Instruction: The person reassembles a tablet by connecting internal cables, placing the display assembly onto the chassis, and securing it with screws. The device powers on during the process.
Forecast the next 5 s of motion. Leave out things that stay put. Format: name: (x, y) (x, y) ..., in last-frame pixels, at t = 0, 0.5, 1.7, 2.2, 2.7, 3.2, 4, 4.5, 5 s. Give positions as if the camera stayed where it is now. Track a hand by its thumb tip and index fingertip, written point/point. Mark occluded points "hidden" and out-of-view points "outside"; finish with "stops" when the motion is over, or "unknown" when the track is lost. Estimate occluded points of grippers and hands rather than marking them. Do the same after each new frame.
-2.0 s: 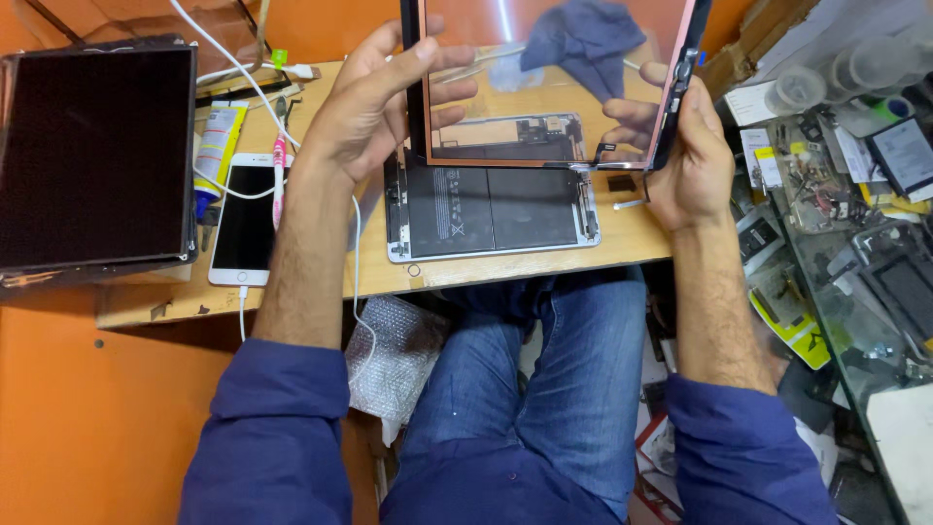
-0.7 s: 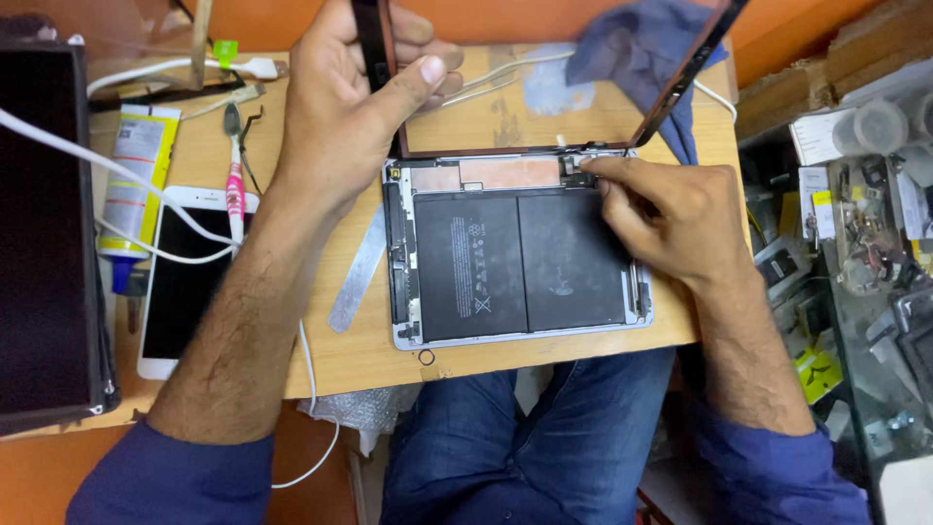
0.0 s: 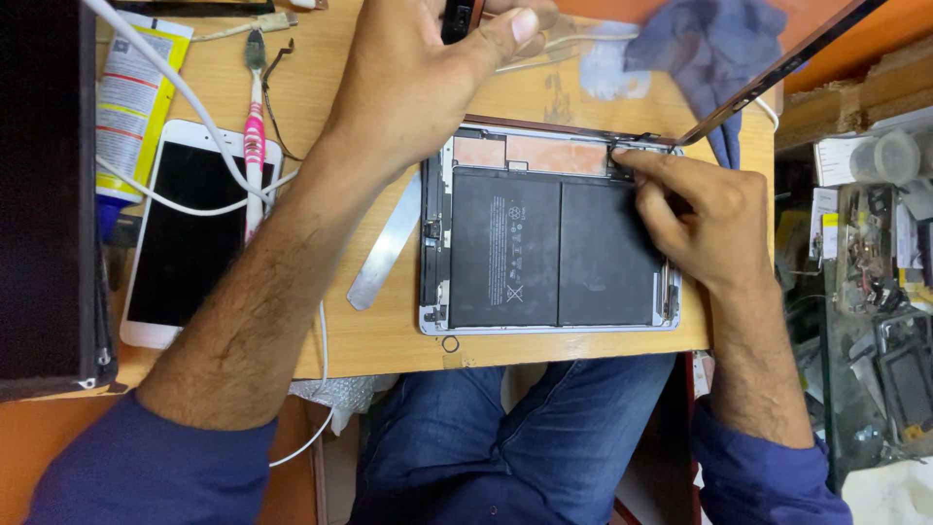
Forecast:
left hand: (528, 20)/(505, 12) (523, 16)/(497, 27) (521, 31)/(511, 20) (524, 24)/(516, 22) (526, 33)/(520, 30) (525, 32)/(513, 22) (525, 27)/(506, 28) (526, 13)/(505, 7) outside
right hand: (646, 179)/(628, 154) (647, 176)/(628, 154) (684, 159)/(657, 137) (667, 168)/(638, 152) (661, 174)/(636, 154) (635, 191)/(626, 170) (694, 176)/(667, 150) (721, 90)/(728, 72) (714, 113)/(756, 63)

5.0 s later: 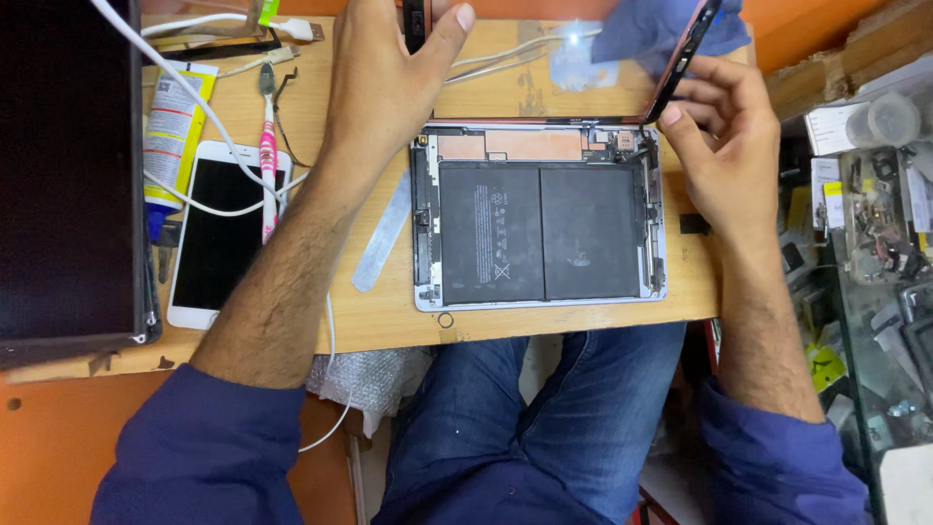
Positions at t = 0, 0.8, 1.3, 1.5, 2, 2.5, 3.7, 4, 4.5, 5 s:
left hand: (461, 12)/(429, 23) (549, 171)/(550, 126) (571, 251)/(581, 174) (582, 256)/(582, 173) (591, 234)/(601, 158) (586, 232)/(596, 154) (584, 231)/(597, 151) (583, 226)/(608, 154) (583, 223)/(603, 156) (582, 232)/(603, 161)
right hand: (656, 96)/(685, 49) (636, 173)/(637, 155) (630, 170)/(632, 153) (631, 168)/(636, 151) (634, 169)/(639, 151) (631, 167)/(637, 154) (642, 193)/(629, 162) (639, 194)/(627, 160) (640, 192)/(628, 164) (645, 186)/(632, 164)

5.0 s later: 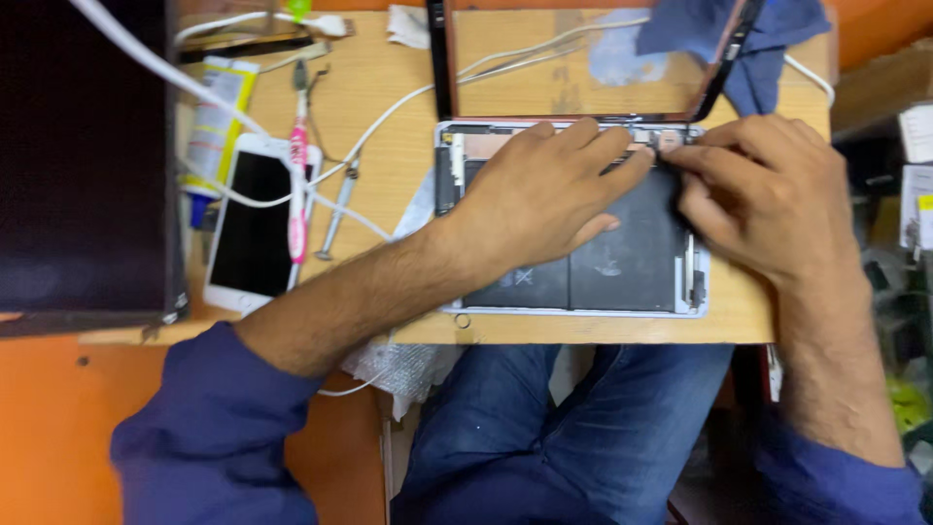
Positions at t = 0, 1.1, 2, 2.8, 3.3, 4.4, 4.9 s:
black tablet LCD panel: (66, 146) (66, 146) (53, 133) (142, 409) (569, 230) (761, 174) (756, 183)
left hand: (616, 227)/(644, 151) (56, 437)/(119, 324) outside outside/(17, 482) (427, 294)/(501, 284) (672, 229)/(712, 153) (684, 208)/(660, 142)
right hand: (694, 180)/(680, 155) (726, 83)/(708, 78) (744, 158)/(732, 149) (861, 133)/(848, 124) (767, 93)/(667, 99) (757, 28)/(723, 61) (733, 44)/(720, 85)

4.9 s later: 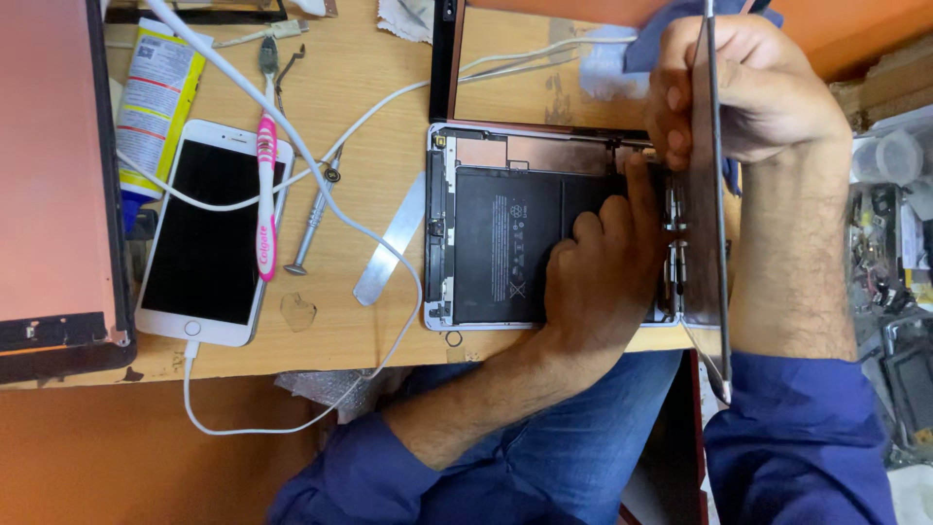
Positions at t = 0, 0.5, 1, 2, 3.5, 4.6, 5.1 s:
black tablet LCD panel: (707, 197) (661, 193) (671, 192) (649, 182) (611, 237) stops
left hand: (648, 220)/(631, 153) (638, 215)/(615, 155) (632, 211)/(608, 149) (633, 201)/(615, 147) (447, 233)/(505, 205) (474, 253)/(462, 211) (465, 340)/(453, 314)
right hand: (710, 62)/(690, 101) (662, 54)/(648, 105) (663, 59)/(656, 99) (657, 47)/(638, 91) (610, 77)/(581, 107) unknown

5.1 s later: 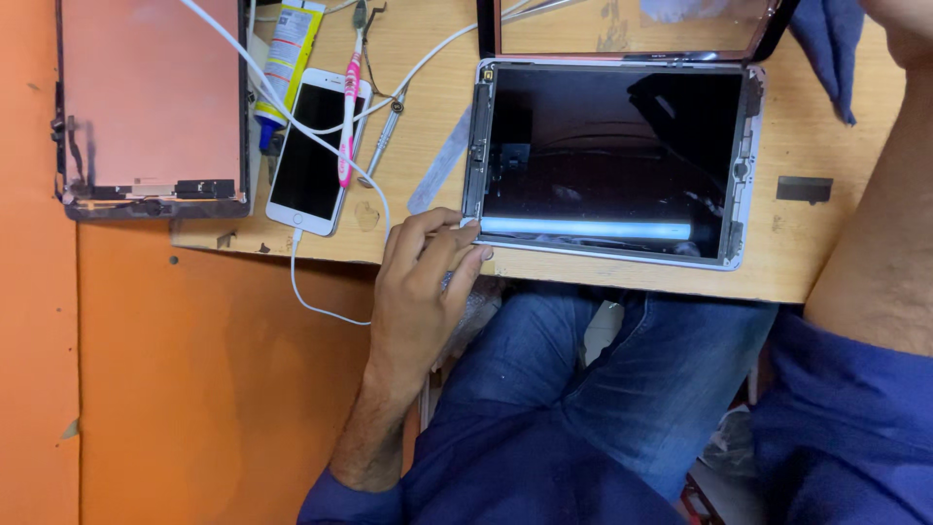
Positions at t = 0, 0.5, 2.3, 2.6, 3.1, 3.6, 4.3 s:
left hand: (485, 254)/(474, 229) (479, 260)/(476, 228) (480, 71)/(462, 89) (479, 72)/(464, 87) stops

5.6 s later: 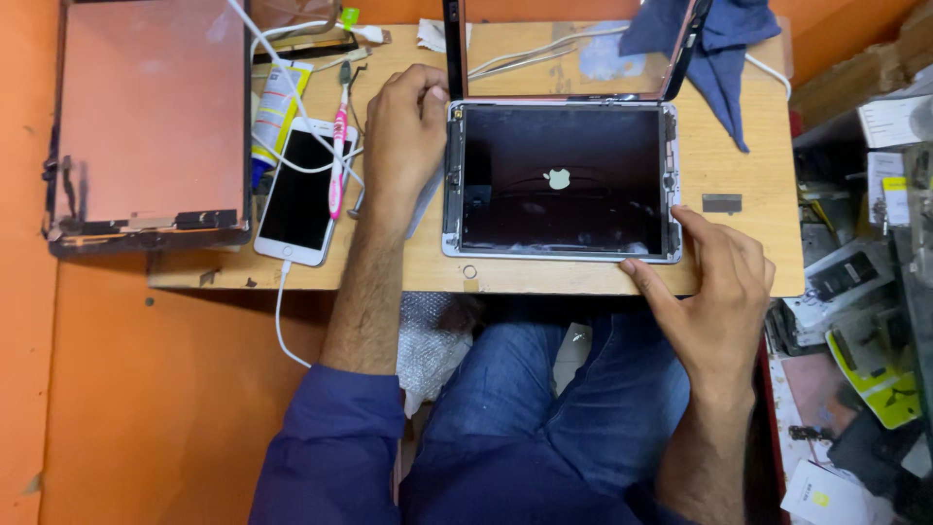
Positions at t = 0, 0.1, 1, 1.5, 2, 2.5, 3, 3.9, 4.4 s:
small silver screwdriver: (360, 197) (360, 197) (360, 197) (392, 187) (353, 208) (476, 368) (512, 378) (591, 344) hidden
small translucent plastic box: hidden hidden hidden hidden hidden hidden outside (733, 249) (756, 265)
left hand: (436, 86)/(439, 82) (435, 81)/(437, 74) (559, 390)/(562, 381) (394, 237)/(381, 228) (366, 236)/(352, 237) (496, 370)/(489, 360) (536, 383)/(527, 373) (613, 338)/(614, 323) (724, 270)/(732, 248)
right hand: (627, 266)/(680, 214) (624, 261)/(679, 218) (630, 420)/(654, 391) (614, 420)/(634, 394) (620, 439)/(637, 415) outside outside (753, 271)/(765, 254) (744, 284)/(771, 248)

